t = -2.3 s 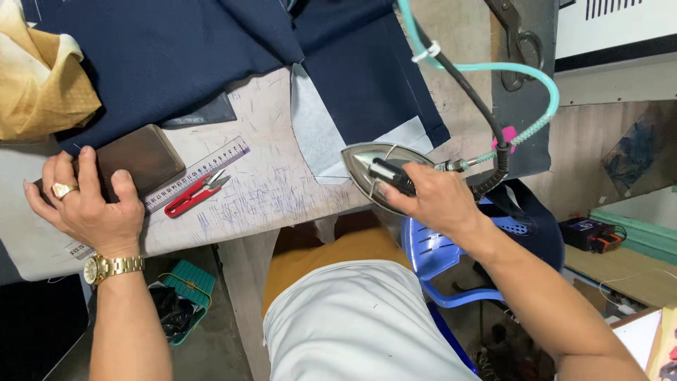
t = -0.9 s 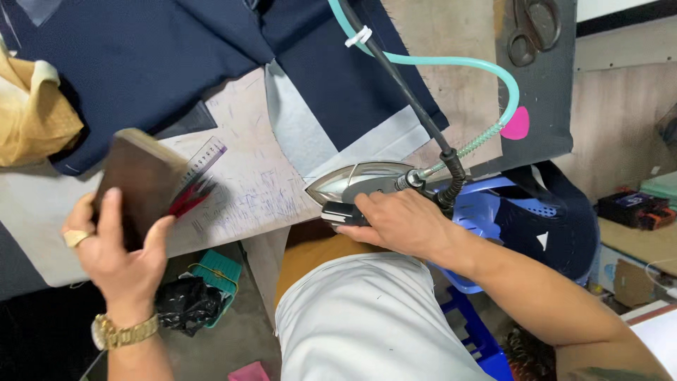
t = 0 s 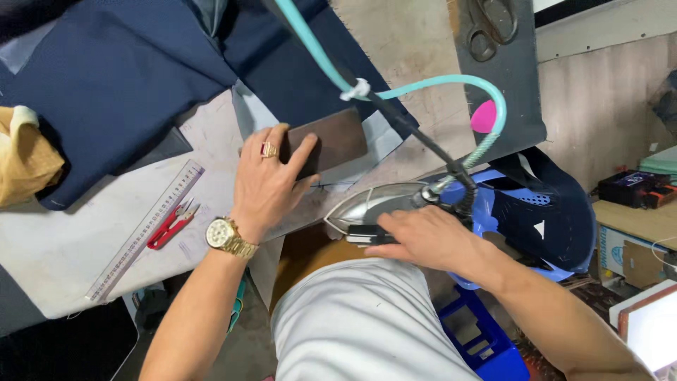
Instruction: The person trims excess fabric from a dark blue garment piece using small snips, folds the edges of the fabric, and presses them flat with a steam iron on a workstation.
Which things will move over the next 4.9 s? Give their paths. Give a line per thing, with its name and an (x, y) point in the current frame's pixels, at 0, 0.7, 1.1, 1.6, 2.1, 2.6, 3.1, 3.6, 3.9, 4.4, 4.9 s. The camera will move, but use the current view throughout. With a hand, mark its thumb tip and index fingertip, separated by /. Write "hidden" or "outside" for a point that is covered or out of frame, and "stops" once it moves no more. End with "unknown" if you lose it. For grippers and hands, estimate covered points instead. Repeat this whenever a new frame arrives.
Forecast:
steam iron: (386, 212) (357, 116) (411, 126) (368, 120) (415, 134) (353, 62) (334, 67) (414, 122) (427, 95) (420, 107) (372, 67)
dark wooden pressing block: (323, 143) (251, 210) (244, 218) stops
left hand: (312, 175)/(311, 138) (275, 226)/(237, 222) (269, 226)/(230, 230) (269, 228)/(227, 231) stops
right hand: (372, 254)/(389, 230) (346, 174)/(363, 138) (408, 182)/(429, 146) (352, 155)/(387, 136) (413, 188)/(436, 154) (339, 82)/(376, 60) (319, 139)/(338, 91) (403, 186)/(421, 149) (415, 149)/(451, 115) (405, 161)/(436, 125) (358, 123)/(386, 80)

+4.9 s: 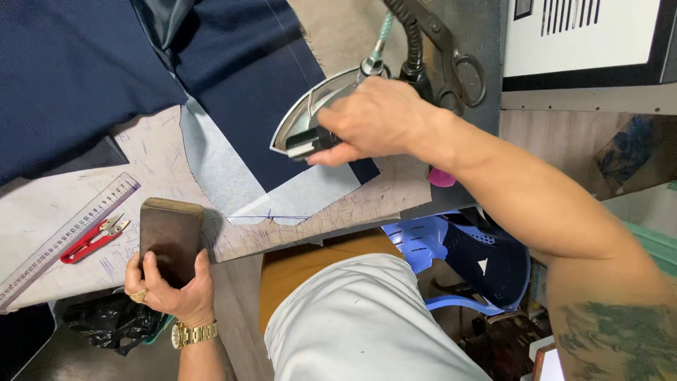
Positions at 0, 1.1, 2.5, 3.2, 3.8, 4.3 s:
steam iron: (333, 114) (341, 157) (390, 173) outside outside outside
dark wooden pressing block: (170, 239) (177, 235) (287, 93) (187, 225) (6, 223) outside
dark blue garment: (150, 58) (150, 58) (150, 58) (150, 58) (150, 58) (117, 21)
left hand: (204, 251)/(150, 254) (201, 249)/(148, 252) (296, 130)/(270, 102) (206, 243)/(158, 244) (16, 244)/outside outside/(40, 169)
right hand: (314, 163)/(349, 124) (324, 171)/(346, 149) (387, 206)/(394, 171) outside (326, 1)/outside (115, 23)/(169, 31)

